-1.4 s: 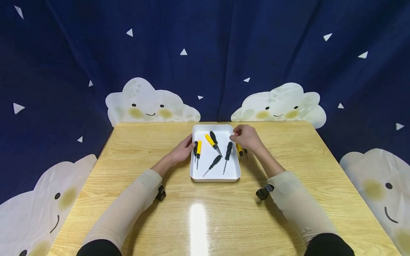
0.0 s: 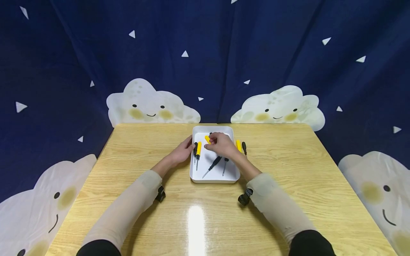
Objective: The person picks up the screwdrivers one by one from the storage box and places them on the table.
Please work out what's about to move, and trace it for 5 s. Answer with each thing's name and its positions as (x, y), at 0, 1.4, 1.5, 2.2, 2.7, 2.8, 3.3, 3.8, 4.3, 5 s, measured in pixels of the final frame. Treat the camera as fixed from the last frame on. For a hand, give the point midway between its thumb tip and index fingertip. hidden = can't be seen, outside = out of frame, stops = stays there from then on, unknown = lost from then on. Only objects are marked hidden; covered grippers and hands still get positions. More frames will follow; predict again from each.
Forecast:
yellow-handled screwdriver: (199, 154) (199, 153) (198, 153) (199, 153) (200, 151) (200, 152) (202, 150) (207, 148) (212, 148) (218, 147)
right hand: (209, 142) (201, 152) (201, 152) (201, 153) (201, 152) (202, 152) (204, 149) (209, 147) (215, 148) (220, 146)

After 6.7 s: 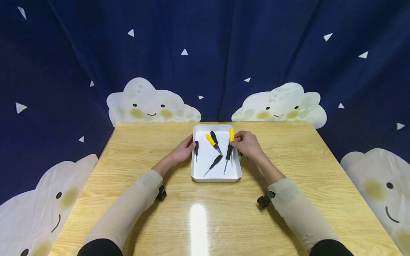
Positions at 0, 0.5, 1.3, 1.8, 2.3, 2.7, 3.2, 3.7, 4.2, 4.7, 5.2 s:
yellow-handled screwdriver: (232, 142) (237, 142) (244, 141) (248, 143) (250, 144) (251, 147) stops
right hand: (235, 141) (240, 141) (246, 141) (250, 142) (253, 143) (253, 147) (255, 150) (248, 139) (230, 135) (213, 137) (204, 140)

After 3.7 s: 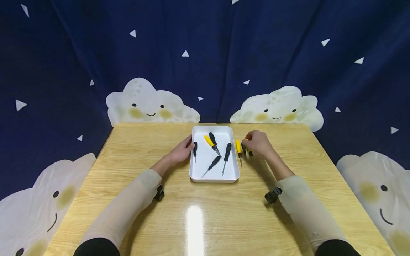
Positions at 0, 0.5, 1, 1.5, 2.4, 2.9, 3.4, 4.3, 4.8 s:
right hand: (246, 140) (229, 136) (212, 138) (203, 141) (198, 150) stops

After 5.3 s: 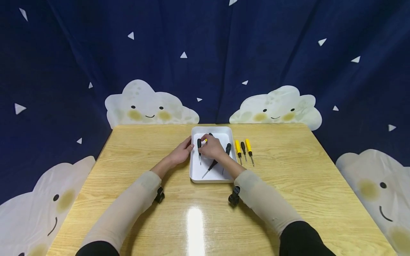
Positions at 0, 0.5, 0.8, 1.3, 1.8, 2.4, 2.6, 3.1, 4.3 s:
small black screwdriver: (199, 149) (206, 146) (211, 143) (222, 144) (231, 141) (243, 139) (245, 139) (252, 141) (256, 149)
right hand: (202, 146) (209, 143) (214, 143) (224, 141) (233, 138) (244, 136) (247, 136) (253, 138) (258, 147)

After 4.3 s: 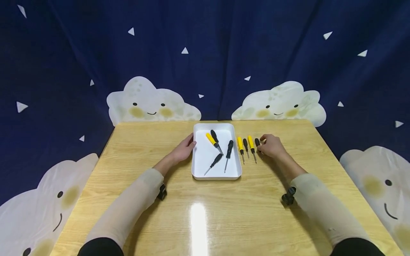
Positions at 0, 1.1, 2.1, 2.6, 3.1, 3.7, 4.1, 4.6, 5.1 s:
yellow-handled screwdriver: (214, 142) (214, 142) (214, 142) (212, 140) (212, 141) (212, 141) (211, 139) (220, 136) (228, 135)
right hand: (261, 144) (242, 131) (214, 135) (212, 139) (214, 142) (214, 141) (214, 138) (222, 136) (229, 135)

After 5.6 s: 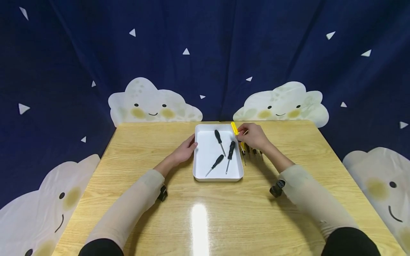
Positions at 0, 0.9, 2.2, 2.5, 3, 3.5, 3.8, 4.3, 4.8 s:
yellow-handled screwdriver: (237, 134) (248, 135) (267, 141) (268, 145) stops
right hand: (239, 135) (250, 135) (269, 141) (269, 144) (269, 147) (269, 143) (261, 139) (249, 136) (239, 137)

